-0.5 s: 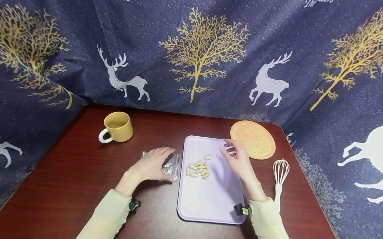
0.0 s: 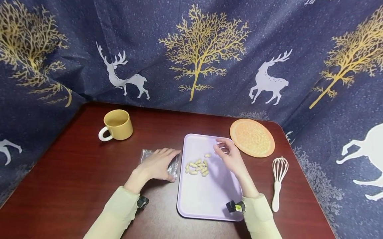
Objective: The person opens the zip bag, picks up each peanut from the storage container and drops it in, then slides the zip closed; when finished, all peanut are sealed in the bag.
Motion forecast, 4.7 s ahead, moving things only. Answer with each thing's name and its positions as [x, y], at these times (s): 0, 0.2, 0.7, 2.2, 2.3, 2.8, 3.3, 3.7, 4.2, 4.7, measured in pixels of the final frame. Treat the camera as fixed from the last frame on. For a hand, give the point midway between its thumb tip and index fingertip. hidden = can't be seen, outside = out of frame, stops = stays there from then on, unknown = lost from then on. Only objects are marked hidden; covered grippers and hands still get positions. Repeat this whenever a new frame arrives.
clear plastic zip bag: [163, 165] [163, 165] [162, 166] [179, 168] stops
left hand: [177, 166] [177, 166] [177, 165] [190, 165] [191, 165] [185, 155] [186, 162] stops
right hand: [215, 144] [212, 146] [211, 146] [187, 166] [188, 166] [189, 165] [187, 165] stops

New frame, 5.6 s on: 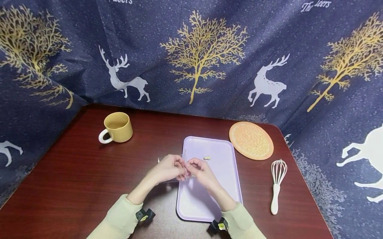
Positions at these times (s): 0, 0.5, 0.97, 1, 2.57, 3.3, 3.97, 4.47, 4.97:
left hand: [184, 171] [184, 169] [183, 168] [183, 168] [176, 165] [169, 166] [171, 169] [175, 165] [183, 168]
right hand: [185, 168] [184, 168] [185, 167] [185, 167] [191, 167] stops

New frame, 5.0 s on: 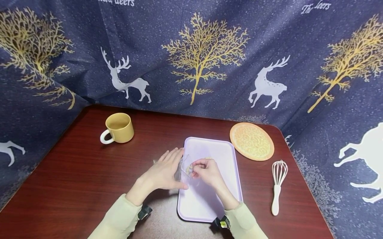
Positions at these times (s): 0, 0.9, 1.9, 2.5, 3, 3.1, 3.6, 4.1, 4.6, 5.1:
peanut in shell: [208, 159] [208, 159] [208, 159] [208, 159] [208, 158] [208, 158] [210, 157] [201, 158] [191, 164] hidden
right hand: [192, 168] [189, 170] [209, 156] [211, 158] [209, 160] [209, 160] [210, 161] [201, 162] [191, 169] [187, 172]

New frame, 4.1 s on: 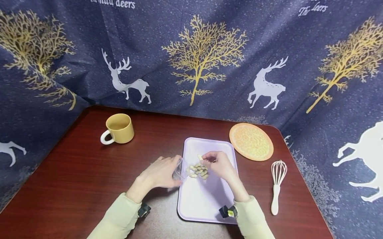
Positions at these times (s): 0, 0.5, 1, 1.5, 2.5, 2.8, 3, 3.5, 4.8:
peanut in shell: [200, 158] [191, 164] hidden hidden hidden hidden hidden hidden hidden
peanut in shell: [206, 166] [206, 166] [206, 166] [206, 166] [206, 166] [206, 166] [205, 165] [206, 165] [192, 164]
right hand: [201, 162] [190, 169] [187, 172] [189, 170] [207, 164] [205, 166] [205, 166] [206, 167] [193, 167]

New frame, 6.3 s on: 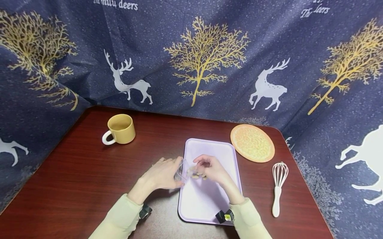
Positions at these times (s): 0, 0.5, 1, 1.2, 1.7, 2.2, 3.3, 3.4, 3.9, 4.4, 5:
peanut in shell: [205, 178] [205, 178] [205, 178] [205, 178] [206, 177] [207, 177] [194, 167] [192, 168] [188, 171] hidden hidden
right hand: [195, 167] [207, 165] [207, 179] [207, 181] [206, 180] [207, 181] [192, 169] [191, 170] [189, 171] [189, 171] [201, 164]

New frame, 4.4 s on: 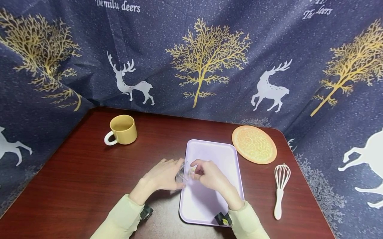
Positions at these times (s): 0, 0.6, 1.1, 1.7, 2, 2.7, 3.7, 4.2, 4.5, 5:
peanut in shell: [206, 175] [206, 175] [206, 175] [206, 175] [206, 175] [209, 170] [195, 166] [190, 170] [180, 176] hidden
right hand: [190, 172] [202, 165] [208, 172] [206, 178] [205, 179] [210, 174] [193, 169] [189, 172] stops

